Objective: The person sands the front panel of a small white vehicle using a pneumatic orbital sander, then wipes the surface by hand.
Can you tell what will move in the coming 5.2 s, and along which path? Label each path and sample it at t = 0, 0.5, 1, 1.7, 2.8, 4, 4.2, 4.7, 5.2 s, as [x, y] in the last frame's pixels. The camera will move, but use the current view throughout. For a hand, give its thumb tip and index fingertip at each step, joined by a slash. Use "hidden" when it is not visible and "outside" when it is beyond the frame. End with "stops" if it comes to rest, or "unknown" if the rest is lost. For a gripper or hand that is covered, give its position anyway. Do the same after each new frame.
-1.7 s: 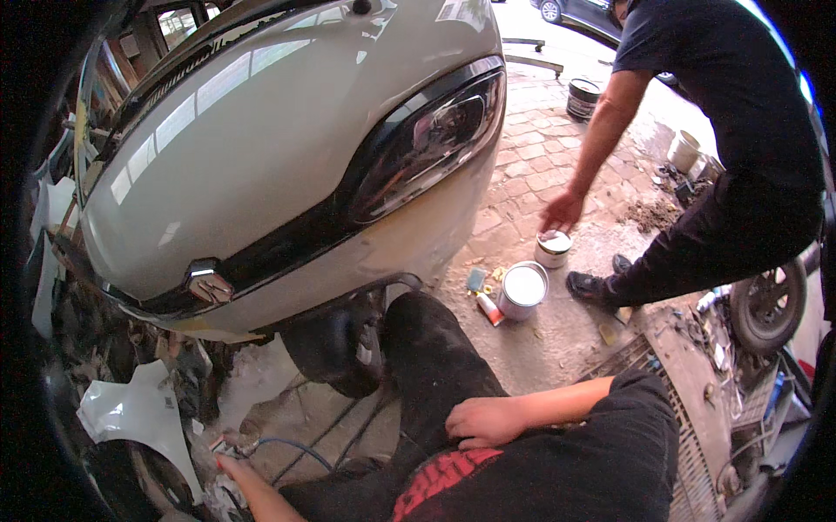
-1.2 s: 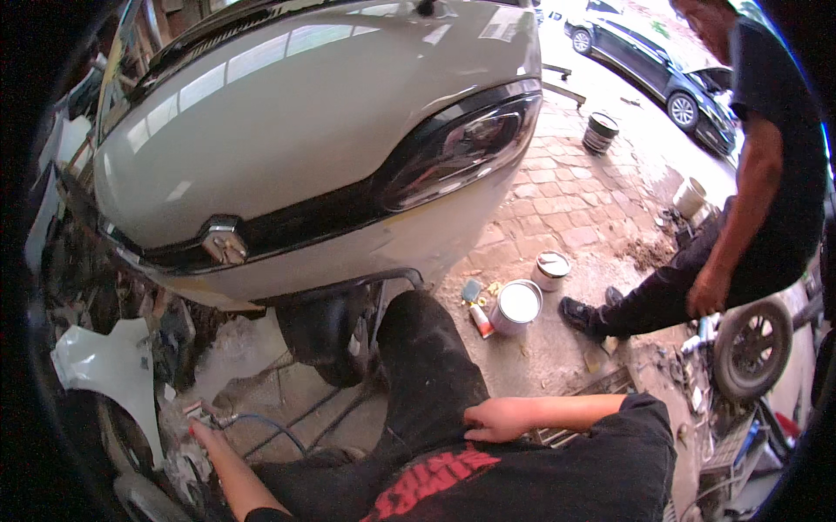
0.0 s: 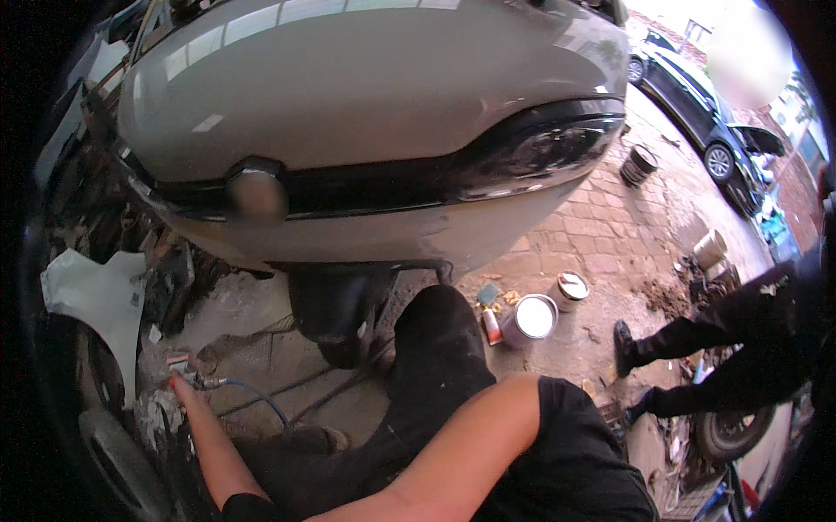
pneumatic sander with red grip: [182, 369] [177, 373] [186, 373] [175, 302] [215, 264] [213, 266] [216, 267] [217, 268] [202, 264]
left hand: [168, 368]/[177, 368] [165, 367]/[173, 369] [174, 369]/[177, 377] [166, 304]/[169, 310] [210, 268]/[212, 271] [211, 268]/[210, 277] [212, 268]/[212, 277] [211, 269]/[214, 278] [196, 261]/[196, 270]
right hand: outside outside outside [382, 373]/[382, 363] [444, 333]/[436, 312] [448, 330]/[442, 318] stops

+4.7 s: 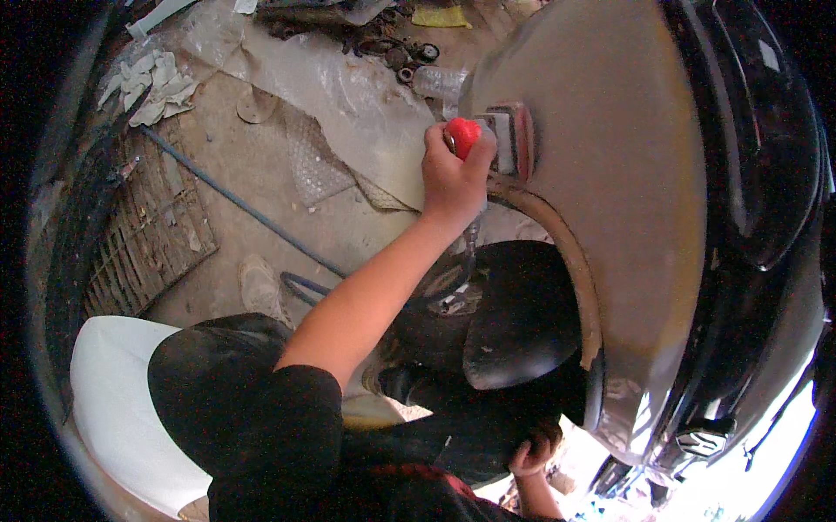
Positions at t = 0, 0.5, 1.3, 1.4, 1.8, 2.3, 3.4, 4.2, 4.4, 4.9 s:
pneumatic sander with red grip: [491, 141] [526, 145] [622, 239] [602, 168] [601, 193] [613, 168] [621, 204] [581, 129] [619, 220] [610, 160]
left hand: [493, 136]/[461, 126] [536, 139]/[494, 116] [612, 269]/[590, 180] [604, 203]/[566, 123] [598, 230]/[567, 146] [604, 197]/[579, 116] [613, 244]/[589, 168] [587, 123]/[546, 99] [626, 237]/[583, 174] [626, 146]/[573, 117]

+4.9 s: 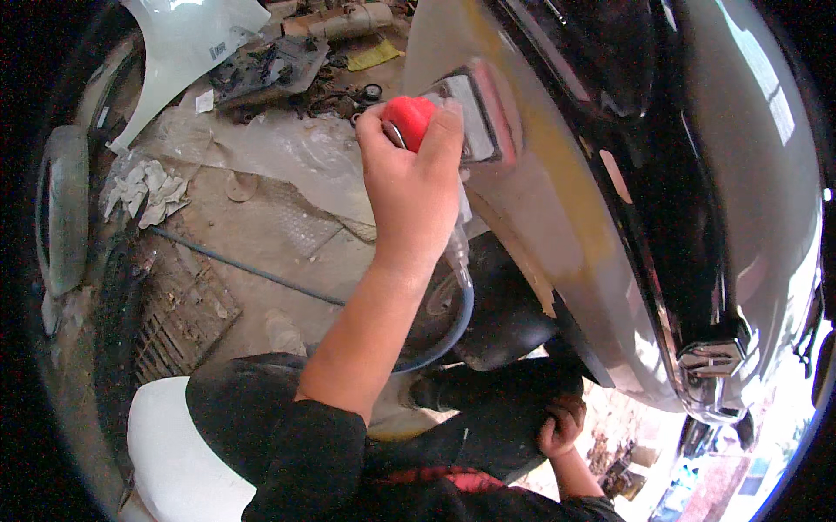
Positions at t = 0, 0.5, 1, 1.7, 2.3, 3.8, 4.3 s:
pneumatic sander with red grip: [453, 123] [482, 167] [518, 217] [525, 247] [513, 231] [529, 245] [529, 234]
left hand: [452, 104]/[412, 107] [492, 166]/[440, 157] [515, 215]/[467, 201] [513, 244]/[476, 231] [510, 237]/[464, 215] [525, 256]/[472, 223] [521, 229]/[476, 210]

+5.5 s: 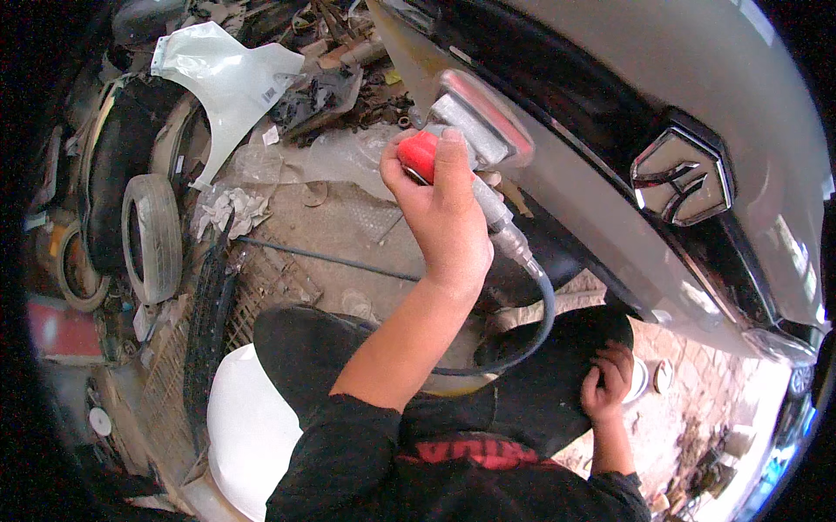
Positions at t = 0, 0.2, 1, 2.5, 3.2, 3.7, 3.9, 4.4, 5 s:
pneumatic sander with red grip: [469, 134] [462, 133] [455, 133] [475, 141] [345, 151] [341, 161] [350, 158] [405, 176] [410, 174]
left hand: [430, 128]/[416, 132] [429, 133]/[419, 138] [427, 131]/[423, 135] [446, 139]/[428, 143] [324, 145]/[325, 155] [320, 152]/[324, 163] [327, 149]/[331, 159] [382, 165]/[387, 175] [392, 164]/[392, 174]
right hand: [596, 369]/[597, 362] [595, 369]/[597, 362] [595, 369]/[596, 362] [595, 364]/[597, 360] [521, 234]/[521, 173] [554, 262]/[545, 206] [530, 232]/[519, 178] [444, 338]/[452, 295] [452, 344]/[439, 338]

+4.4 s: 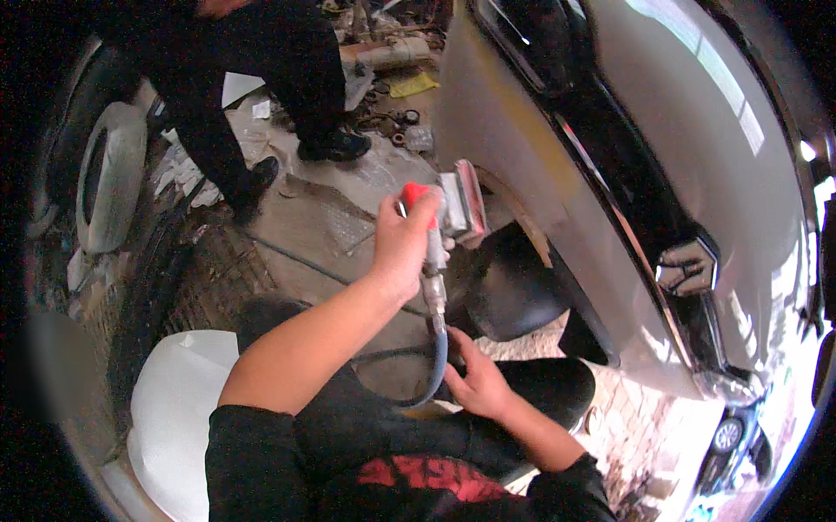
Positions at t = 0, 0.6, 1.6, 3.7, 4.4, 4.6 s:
pneumatic sander with red grip: [447, 206] [442, 204] [426, 200] [416, 196] [418, 200] [414, 202]
left hand: [434, 190]/[421, 198] [433, 190]/[417, 197] [412, 190]/[397, 192] [405, 182]/[396, 190] [403, 186]/[389, 190] [399, 189]/[384, 194]
right hand: [440, 366]/[450, 326] [440, 373]/[420, 365] [447, 363]/[467, 361] unknown

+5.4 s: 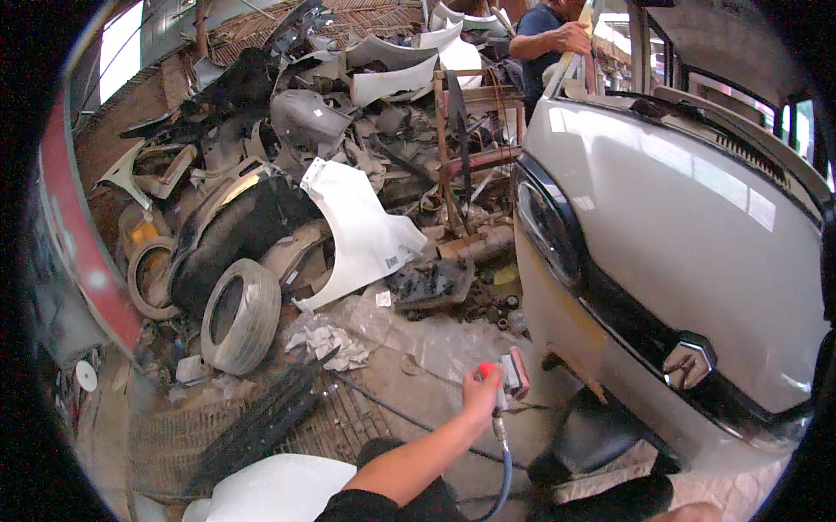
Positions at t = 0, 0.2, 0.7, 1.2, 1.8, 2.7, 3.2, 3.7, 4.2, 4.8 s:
pneumatic sander with red grip: [506, 375] [514, 371] [504, 372] [507, 371] [489, 373] [461, 369] [469, 373] [472, 379] stops
left hand: [499, 366]/[487, 370] [501, 366]/[489, 369] [498, 366]/[486, 372] [501, 364]/[487, 373] [479, 363]/[482, 366] [454, 353]/[460, 356] [459, 359]/[466, 361] [465, 367]/[469, 370] stops

